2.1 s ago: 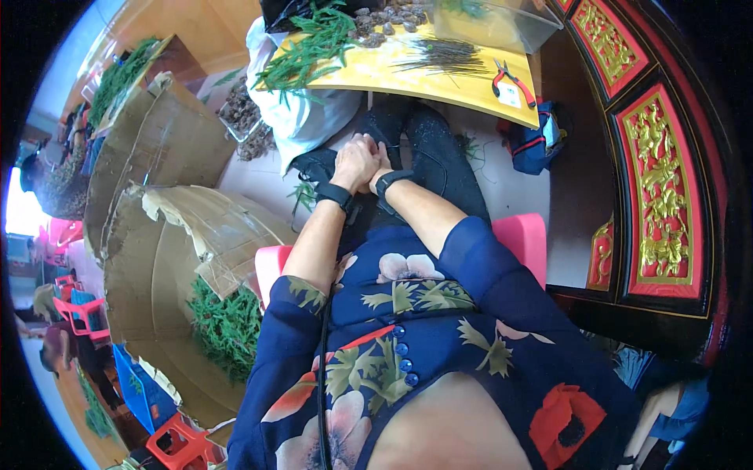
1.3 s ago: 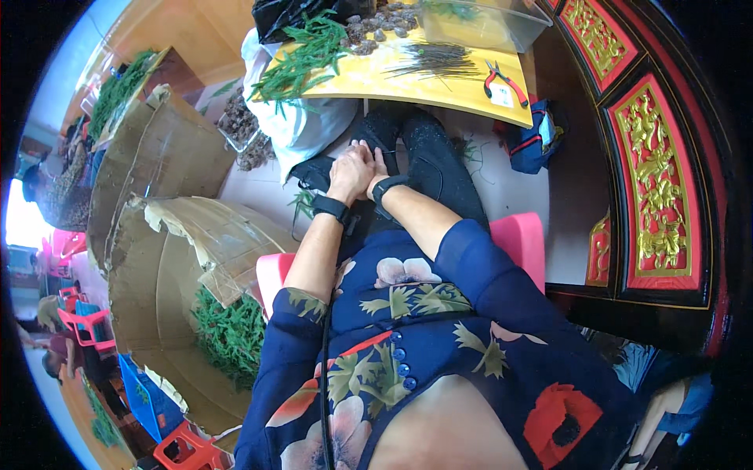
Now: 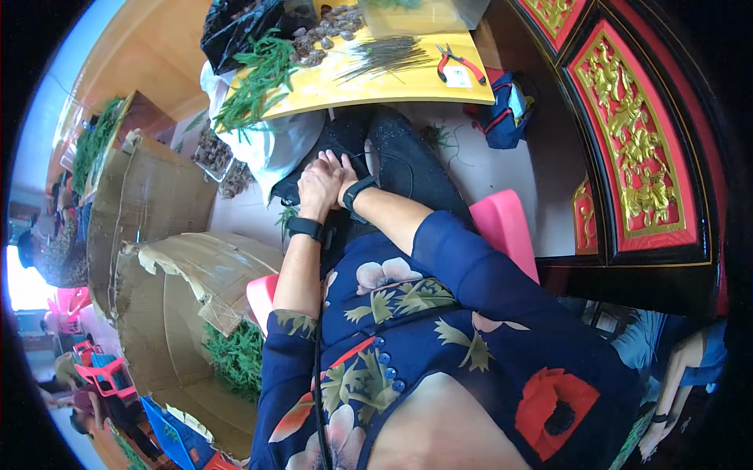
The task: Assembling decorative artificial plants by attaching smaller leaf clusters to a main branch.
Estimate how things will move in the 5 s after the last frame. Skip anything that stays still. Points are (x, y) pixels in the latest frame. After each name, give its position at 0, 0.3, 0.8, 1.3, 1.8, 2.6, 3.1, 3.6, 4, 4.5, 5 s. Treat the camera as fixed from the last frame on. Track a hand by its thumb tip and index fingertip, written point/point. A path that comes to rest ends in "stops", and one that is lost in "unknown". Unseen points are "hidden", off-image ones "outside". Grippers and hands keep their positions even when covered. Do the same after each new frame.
left hand: (338, 168)/(325, 169) (338, 168)/(324, 168) (336, 171)/(324, 169) (343, 186)/(327, 176) (357, 208)/(354, 179) (333, 200)/(327, 181) stops

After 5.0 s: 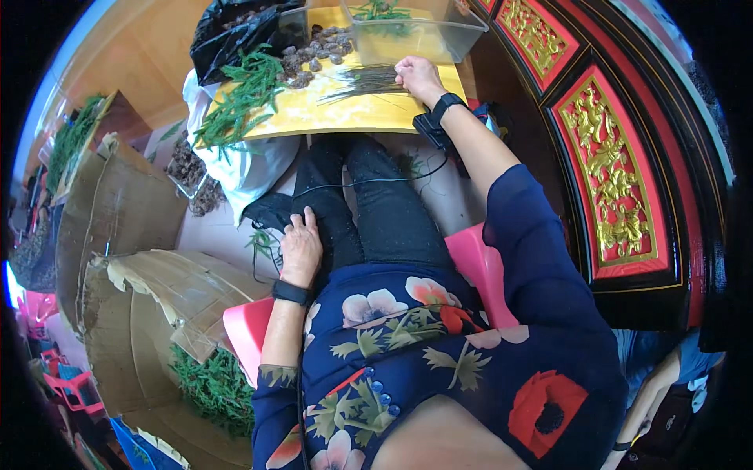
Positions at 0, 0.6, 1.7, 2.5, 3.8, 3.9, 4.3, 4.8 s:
small brown pine cone: hidden hidden (333, 51) (292, 153) (275, 166) (281, 169) (278, 169) (251, 174)
thin dark wire: hidden (382, 92) (383, 82) (310, 150) hidden hidden hidden (261, 168)
left hand: (311, 229)/(306, 211) (310, 114)/(304, 96) (333, 59)/(330, 51) (309, 163)/(287, 141) (283, 174)/(270, 158) (270, 170)/(270, 155) (252, 171)/(265, 151) (226, 178)/(238, 154)
right hand: (397, 71)/(395, 74) (399, 82)/(397, 80) (394, 89)/(393, 82) (329, 152)/(326, 144) (309, 167)/(307, 162) (309, 167)/(307, 162) (307, 173)/(305, 165) (300, 182)/(300, 173)

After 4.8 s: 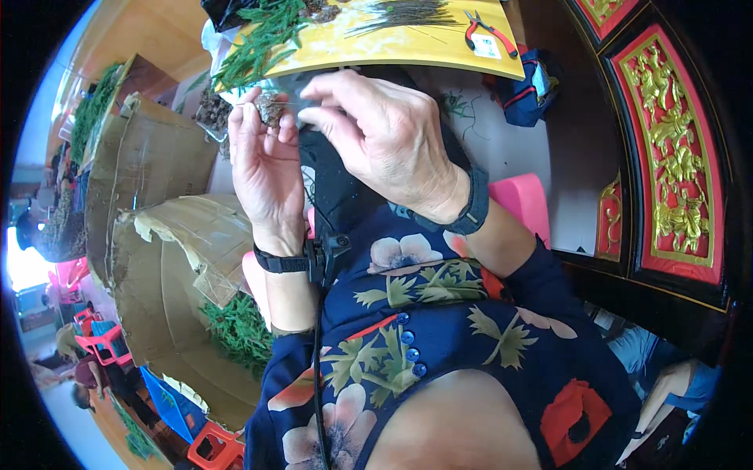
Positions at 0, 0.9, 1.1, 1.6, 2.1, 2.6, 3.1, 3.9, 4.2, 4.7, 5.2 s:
small brown pine cone: (269, 109) (296, 110) (292, 112) (301, 119) (302, 121) (300, 119) (313, 114) (296, 106) (313, 110) (320, 120) (325, 121)
thin dark wire: (280, 102) (280, 104) (275, 107) (292, 104) (292, 104) (288, 106) (305, 102) (317, 102) (333, 82) (334, 82) hidden
left hand: (240, 116)/(254, 89) (266, 115)/(286, 87) (260, 120)/(281, 90) (268, 115)/(288, 93) (272, 114)/(290, 101) (272, 115)/(288, 98) (289, 117)/(305, 93) (270, 114)/(279, 91) (289, 111)/(296, 92) (305, 116)/(306, 98) (327, 114)/(300, 85)
right hand: (322, 113)/(321, 103) (332, 98)/(331, 95) (330, 95)/(329, 90) (337, 88)/(333, 84) (330, 92)/(317, 89) (335, 92)/(327, 85) (349, 91)/(340, 85) (335, 88)/(328, 82) (339, 84)/(327, 92) (336, 88)/(333, 92) (328, 106)/(330, 103)

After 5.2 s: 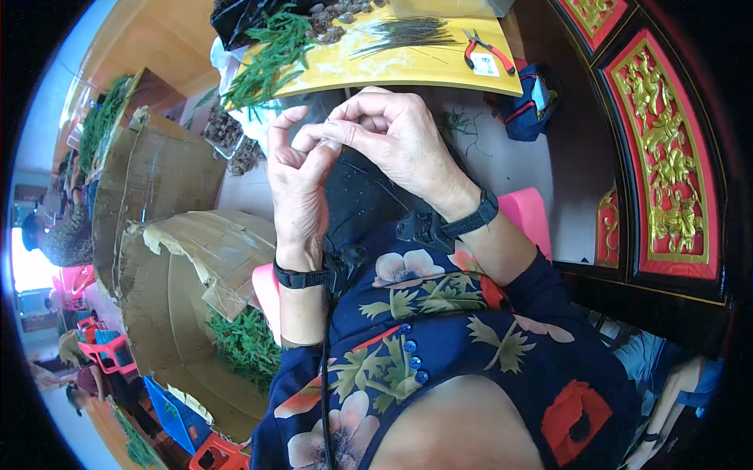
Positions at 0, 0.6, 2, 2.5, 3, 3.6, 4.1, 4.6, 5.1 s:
small brown pine cone: (331, 143) (328, 143) (334, 142) (335, 133) (342, 140) (343, 136) (347, 145) (380, 142) (384, 141)
green artificial fir sprig: hidden hidden hidden hidden hidden hidden hidden (259, 86) (249, 49)
left hand: (333, 137)/(306, 109) (318, 139)/(329, 141) (325, 141)/(336, 144) (342, 136)/(338, 135) (335, 136)/(348, 144) (353, 132)/(345, 134) (353, 137)/(351, 141) (233, 96)/(222, 99) (212, 65)/(211, 65)
right hand: (333, 129)/(335, 126) (333, 129)/(331, 125) (346, 133)/(337, 124) (350, 126)/(349, 113) (361, 131)/(342, 120) (361, 125)/(365, 117) (362, 127)/(355, 132) (395, 128)/(385, 131) (398, 127)/(388, 130)

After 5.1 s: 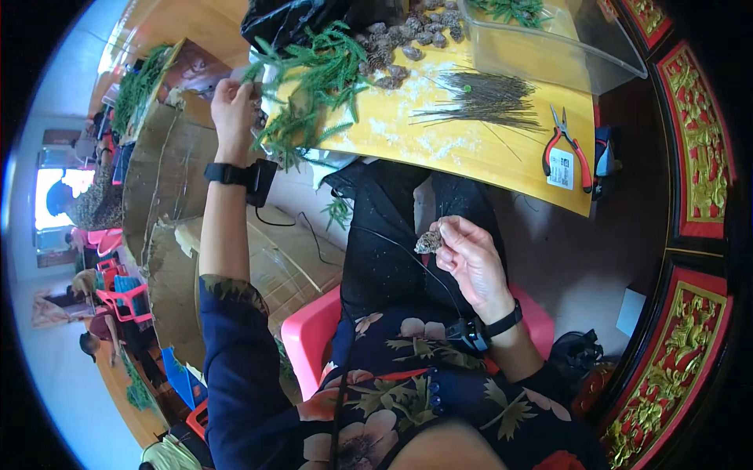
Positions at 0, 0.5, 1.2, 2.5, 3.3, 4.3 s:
small brown pine cone: (429, 241) (428, 236) (392, 163) (384, 170) (382, 170) (380, 179)
green artificial fir sprig: (294, 65) (321, 60) (369, 123) (368, 114) (357, 127) (347, 133)
left hand: (249, 81)/(248, 80) (293, 93)/(283, 79) (333, 139)/(330, 123) (351, 149)/(333, 123) (324, 143)/(328, 129) (315, 152)/(314, 131)
right hand: (448, 228)/(437, 227) (447, 222)/(437, 222) (407, 137)/(399, 138) (396, 152)/(394, 151) (390, 158)/(391, 152) (387, 166)/(390, 159)

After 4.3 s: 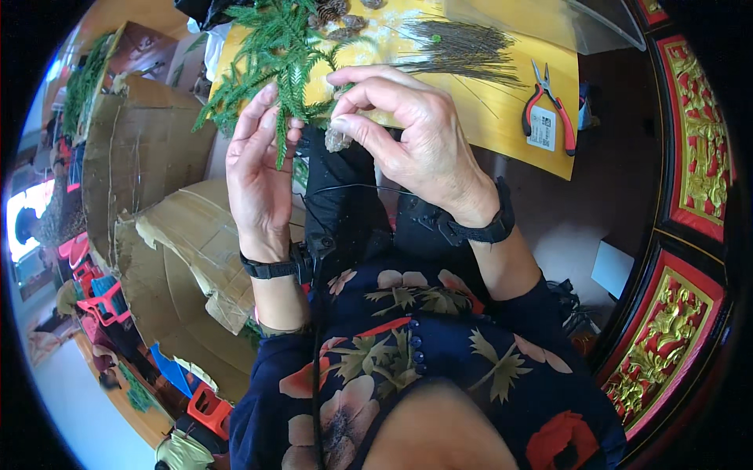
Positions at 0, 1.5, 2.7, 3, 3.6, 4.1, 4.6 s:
small brown pine cone: (339, 137) (366, 251) (414, 262) (412, 258) (382, 294) (388, 269) (421, 239)
thin dark wire: hidden hidden (437, 240) (433, 235) hidden hidden (450, 208)
green artificial fir sprig: (296, 88) (333, 195) (254, 256) (269, 251) (308, 193) (345, 221) (354, 206)
left hand: (262, 114)/(259, 90) (282, 206)/(286, 166) (269, 262)/(296, 190) (276, 258)/(317, 179) (312, 193)/(309, 158) (312, 226)/(300, 208) (326, 223)/(316, 193)
right hand: (346, 121)/(349, 112) (376, 241)/(379, 228) (449, 249)/(425, 245) (444, 244)/(423, 239) (409, 285)/(394, 275) (410, 263)/(402, 246) (457, 237)/(436, 207)

